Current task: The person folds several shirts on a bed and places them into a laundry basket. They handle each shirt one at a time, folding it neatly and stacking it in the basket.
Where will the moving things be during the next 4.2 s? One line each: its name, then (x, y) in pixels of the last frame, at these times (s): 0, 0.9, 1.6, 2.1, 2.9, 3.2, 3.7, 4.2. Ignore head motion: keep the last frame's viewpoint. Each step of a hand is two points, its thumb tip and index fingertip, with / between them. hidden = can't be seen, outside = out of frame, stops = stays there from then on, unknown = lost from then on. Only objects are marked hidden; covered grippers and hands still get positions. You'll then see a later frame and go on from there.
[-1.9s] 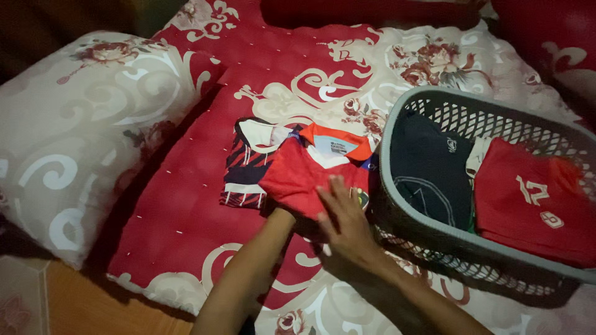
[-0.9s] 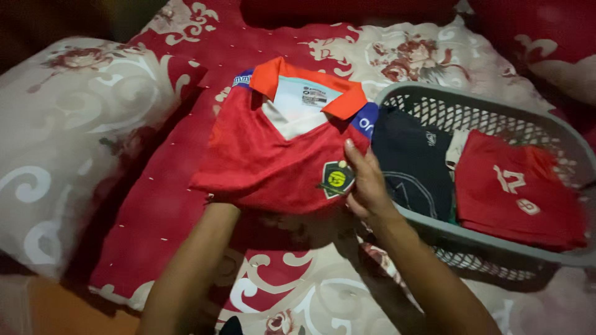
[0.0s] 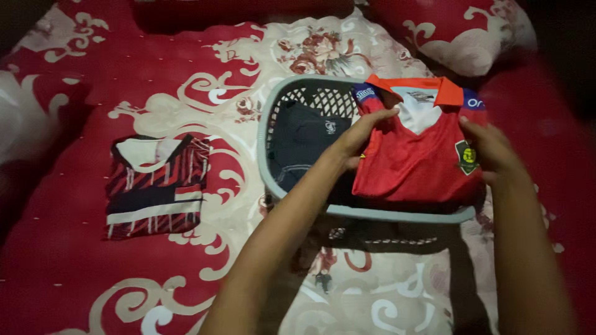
red jersey with orange collar: (419, 147) (406, 157) (400, 163) (406, 164) (430, 162) stops
red and black striped jersey: (156, 186) (156, 186) (156, 186) (156, 186) (156, 186) (156, 186) (156, 186) (175, 171)
left hand: (394, 112)/(406, 122) (413, 190)/(392, 130) (411, 210)/(397, 160) (410, 211)/(398, 160) (399, 209)/(386, 181) (396, 207)/(387, 186) (290, 159)/(296, 160) (187, 222)/(185, 188)
right hand: (463, 123)/(457, 126) (448, 159)/(441, 138) (415, 140)/(428, 120) (406, 123)/(420, 102) (359, 132)/(359, 114) (360, 135)/(360, 115) (323, 120)/(325, 87) (216, 242)/(194, 226)

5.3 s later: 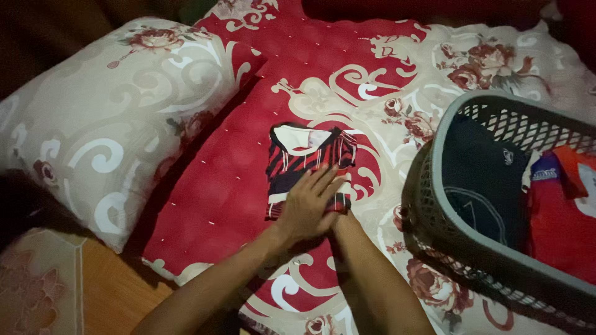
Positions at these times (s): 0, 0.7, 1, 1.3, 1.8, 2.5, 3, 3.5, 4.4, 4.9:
red and black striped jersey: (309, 169) (333, 160) (385, 158) (490, 173) (521, 176) (521, 180) (529, 179) (532, 179) (511, 193) (511, 193)
grey plastic laundry basket: (512, 205) (512, 205) (512, 205) (512, 205) (512, 205) (512, 205) (512, 205) (512, 205) (551, 203) (523, 198)
left hand: (338, 210)/(341, 183) (319, 223)/(315, 225) (307, 122)/(344, 122) (423, 107)/(451, 119) (486, 122)/(487, 99) (469, 123)/(475, 82) (482, 185)/(481, 142) (497, 219)/(469, 186) (452, 146)/(430, 99) (424, 151)/(426, 129)
right hand: (330, 170)/(315, 172) (367, 154)/(349, 153) (426, 167)/(406, 163) (519, 177)/(494, 171) (556, 162)/(544, 161) (536, 166)/(546, 136) (493, 175)/(503, 142) (457, 138)/(456, 114) outside outside

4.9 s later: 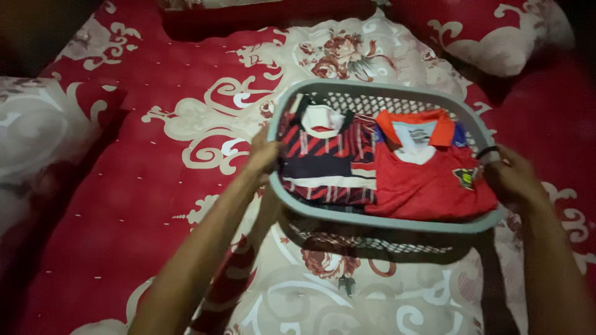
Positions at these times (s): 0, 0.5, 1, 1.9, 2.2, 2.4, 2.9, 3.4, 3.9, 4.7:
grey plastic laundry basket: (384, 167) (321, 176) (337, 180) stops
left hand: (283, 150)/(281, 129) (212, 169)/(216, 146) (244, 136)/(241, 112) (325, 141)/(338, 137) (191, 124)/(250, 109) (193, 134)/(256, 119) (191, 140)/(251, 114) (191, 139)/(250, 112) (182, 136)/(243, 108) (160, 131)/(227, 103)
right hand: (488, 161)/(479, 157) (427, 161)/(424, 146) (448, 154)/(451, 138) (384, 127)/(375, 125) (472, 140)/(429, 115) (456, 154)/(415, 129) (457, 158)/(418, 132) (457, 156)/(418, 130) (485, 160)/(442, 128) (502, 159)/(456, 125)

